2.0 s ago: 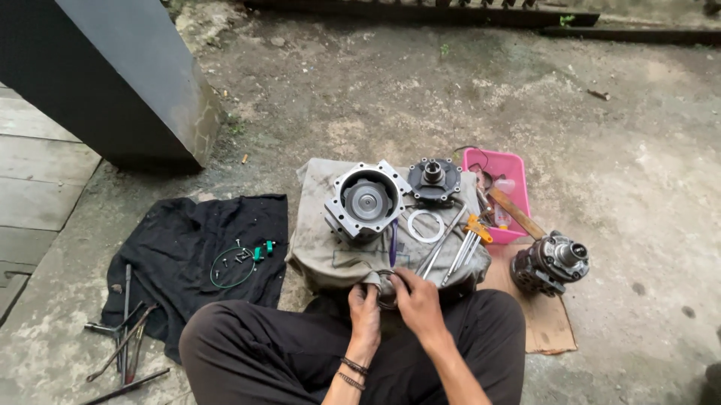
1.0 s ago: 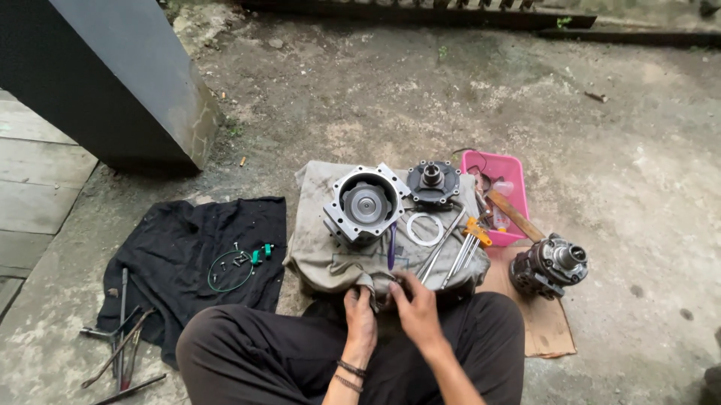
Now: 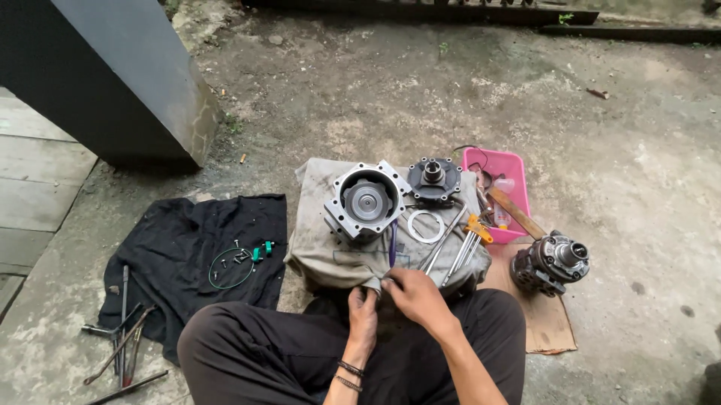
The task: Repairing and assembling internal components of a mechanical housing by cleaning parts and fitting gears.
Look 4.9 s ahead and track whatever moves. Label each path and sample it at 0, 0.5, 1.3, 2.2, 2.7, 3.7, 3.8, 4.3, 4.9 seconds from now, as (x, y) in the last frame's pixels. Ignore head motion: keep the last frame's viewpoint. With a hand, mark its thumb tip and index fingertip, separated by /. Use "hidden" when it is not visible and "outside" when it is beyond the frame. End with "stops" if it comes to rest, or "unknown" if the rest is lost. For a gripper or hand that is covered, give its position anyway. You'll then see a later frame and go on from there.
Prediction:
metal roller bearing ring: (386, 287) (386, 289) (382, 282) (383, 287) (383, 288) (391, 284) (388, 283) (371, 259) (367, 215)
stained grey cloth: (336, 246) (335, 247) (334, 246) (334, 246) (332, 244) (303, 198) stops
left hand: (373, 291)/(376, 285) (375, 292)/(378, 291) (364, 285)/(370, 280) (372, 286)/(375, 287) (373, 286)/(374, 284) (371, 289)/(375, 273) (367, 287)/(370, 277) (355, 263)/(352, 252) (347, 229)/(347, 215)
right hand: (387, 284)/(390, 282) (390, 285)/(389, 281) (391, 280)/(387, 269) (388, 281)/(385, 272) (388, 281)/(386, 273) (416, 278)/(407, 268) (411, 282)/(406, 270) (374, 293)/(390, 235) (363, 243)/(378, 183)

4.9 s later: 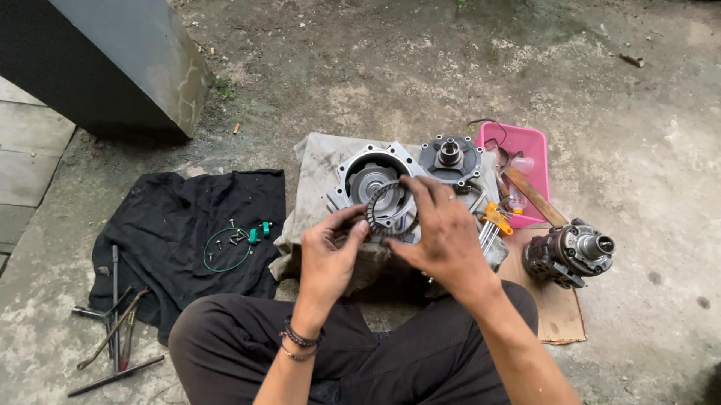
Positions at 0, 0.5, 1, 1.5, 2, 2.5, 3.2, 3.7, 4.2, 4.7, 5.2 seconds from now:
metal roller bearing ring: (391, 208) (376, 184) (372, 189) (372, 190) (371, 190) (372, 185) stops
left hand: (368, 224)/(367, 207) (328, 211)/(321, 204) (317, 208)/(319, 204) (318, 206)/(320, 203) (327, 203)/(327, 198) (355, 189)/(349, 153) (360, 176)/(349, 157) (359, 174)/(350, 155) (355, 165)/(352, 155) (346, 161)/(353, 154) (344, 162)/(352, 154)
right hand: (384, 238)/(404, 171) (388, 211)/(375, 152) (394, 202)/(378, 167) (388, 209)/(380, 168) (387, 205)/(375, 165) (374, 210)/(380, 162) (398, 185)/(397, 176) (405, 187)/(404, 185) (404, 192)/(397, 168) (402, 190)/(391, 172) (395, 189)/(400, 168)

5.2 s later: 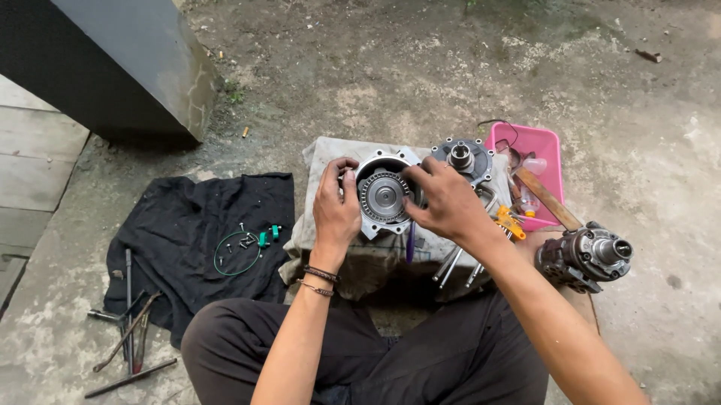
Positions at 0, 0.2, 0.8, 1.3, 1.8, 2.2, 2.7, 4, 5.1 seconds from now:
left hand: (350, 173)/(358, 165) (350, 173)/(358, 165) (348, 174)/(357, 167) (350, 175)/(358, 168) (350, 176)/(359, 169) (350, 176)/(359, 169) (367, 186)/(360, 169) (358, 185)/(360, 171) (357, 180)/(359, 167)
right hand: (403, 198)/(407, 177) (403, 200)/(393, 175) (395, 201)/(415, 189) (392, 197)/(387, 175) (390, 205)/(395, 175) (396, 202)/(412, 189) (394, 196)/(401, 177) (397, 198)/(396, 179) (392, 203)/(396, 187)

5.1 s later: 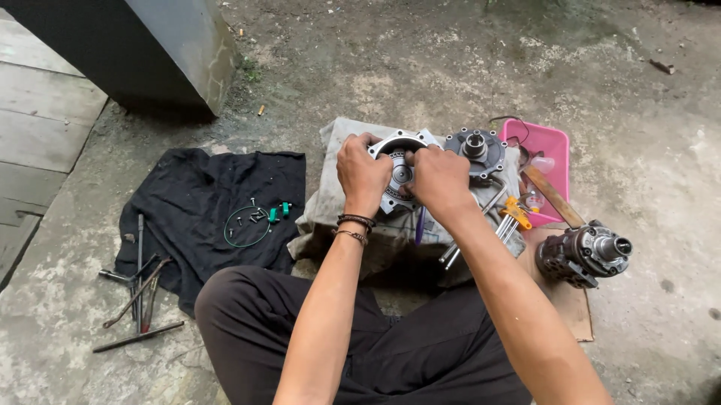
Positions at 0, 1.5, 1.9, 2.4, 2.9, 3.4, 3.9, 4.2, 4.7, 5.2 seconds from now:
left hand: (378, 158)/(381, 147) (383, 180)/(383, 145) (387, 185)/(384, 148) (389, 191)/(384, 149) (386, 187)/(385, 154) (392, 188)/(384, 157) (394, 190)/(385, 156) (398, 182)/(388, 149) (341, 185)/(342, 192) (323, 226)/(333, 231)
right hand: (409, 186)/(414, 170) (413, 197)/(416, 169) (433, 180)/(440, 155) (425, 188)/(441, 151) (423, 194)/(440, 164) (425, 187)/(439, 160) (423, 191)/(439, 162) (427, 172)/(441, 156) (519, 162)/(518, 182) (479, 160)/(502, 173)

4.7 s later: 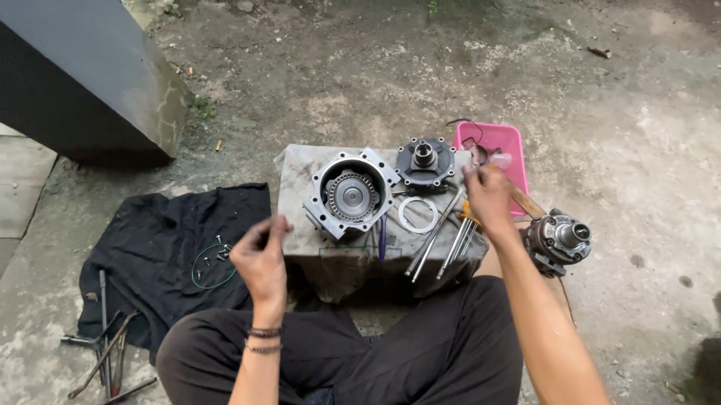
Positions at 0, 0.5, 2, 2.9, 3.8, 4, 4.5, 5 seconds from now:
round metal cover plate with shaft: (425, 162) (424, 161) (450, 158) (386, 354) (301, 333) (286, 327) (319, 324) (312, 324)
left hand: (285, 218)/(287, 224) (278, 259)/(290, 262) (302, 271)/(312, 275) (348, 336)/(385, 322) (255, 337)/(283, 314) (243, 330)/(271, 301) (282, 324)/(308, 305) (275, 329)/(298, 310)
right hand: (464, 168)/(468, 186) (429, 169)/(454, 179) (474, 160)/(478, 151) (387, 397)/(381, 388) (378, 324)/(381, 305) (367, 291)/(361, 286) (381, 302)/(379, 283) (373, 313)/(367, 309)

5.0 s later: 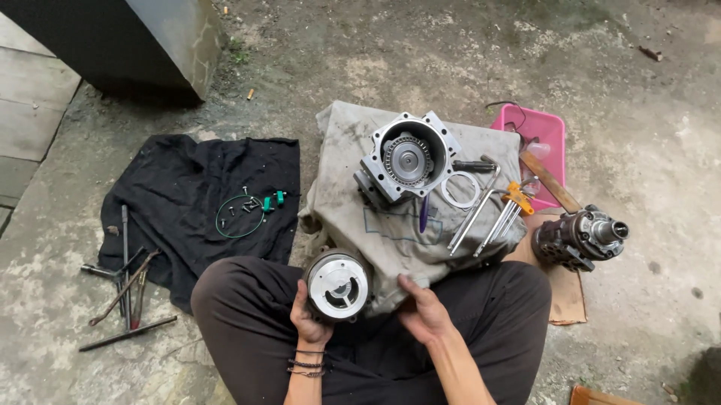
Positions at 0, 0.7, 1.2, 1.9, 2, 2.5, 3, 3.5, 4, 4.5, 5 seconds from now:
round metal cover plate with shaft: (338, 285) (350, 281) (360, 280) (371, 276) (372, 275) (370, 280) (337, 269) (346, 269) (341, 271) (334, 268) (344, 276)
left hand: (299, 285)/(323, 270) (332, 274)/(346, 259) (337, 280)/(347, 262) (326, 280)/(362, 262) (316, 277)/(354, 252) (349, 282)/(353, 274) (329, 275)/(334, 267) (332, 270)/(337, 261) (326, 274)/(349, 266) (328, 272)/(350, 265) (325, 272)/(346, 258)
right hand: (402, 280)/(395, 277) (373, 303)/(372, 288) (378, 275)/(383, 284) (391, 267)/(388, 244) (392, 267)/(388, 251) (420, 245)/(414, 234) (354, 285)/(365, 284) (355, 274)/(377, 293) (356, 289)/(367, 296) (360, 306)/(366, 304) (373, 306)/(387, 310)

